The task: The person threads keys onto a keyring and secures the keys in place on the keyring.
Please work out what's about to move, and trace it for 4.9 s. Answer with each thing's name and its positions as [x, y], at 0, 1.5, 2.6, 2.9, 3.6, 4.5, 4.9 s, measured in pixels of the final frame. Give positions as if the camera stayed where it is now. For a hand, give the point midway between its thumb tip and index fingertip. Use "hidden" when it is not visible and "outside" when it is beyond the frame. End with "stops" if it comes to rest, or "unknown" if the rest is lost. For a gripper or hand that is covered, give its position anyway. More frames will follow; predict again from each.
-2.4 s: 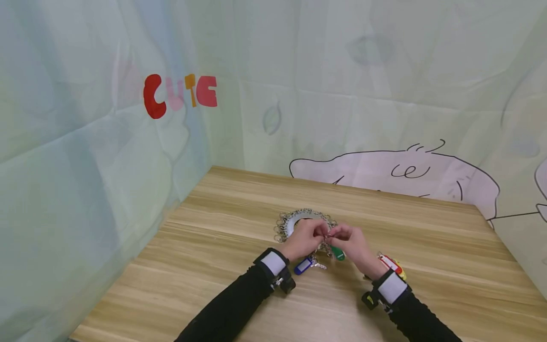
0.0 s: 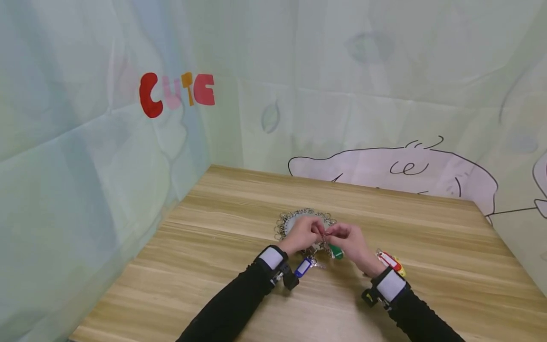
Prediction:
key with green tag: [336, 251] [337, 249] [337, 238] [337, 236] [342, 229] [336, 236] [334, 240]
right hand: [315, 235] [316, 234] [329, 227] [329, 225] [328, 226] [324, 238] [322, 240]

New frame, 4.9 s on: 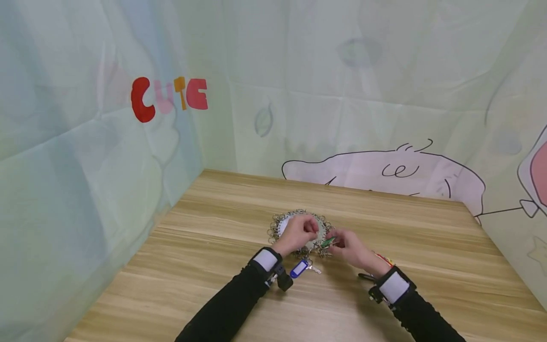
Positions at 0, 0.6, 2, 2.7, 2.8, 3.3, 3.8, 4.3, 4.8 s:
key with green tag: [328, 242] [330, 239] [306, 261] stops
key with red tag: [382, 262] [382, 262] [382, 262] [372, 254] [358, 243] [362, 241] [345, 237] [343, 249] [336, 247]
left hand: [307, 233] [306, 233] [300, 243] [311, 250] [311, 250] [315, 252] [315, 253] [312, 241] [312, 235]
right hand: [317, 243] [320, 235] [351, 247] [353, 241] [351, 236] [344, 224] [333, 227] [323, 234] [315, 237]

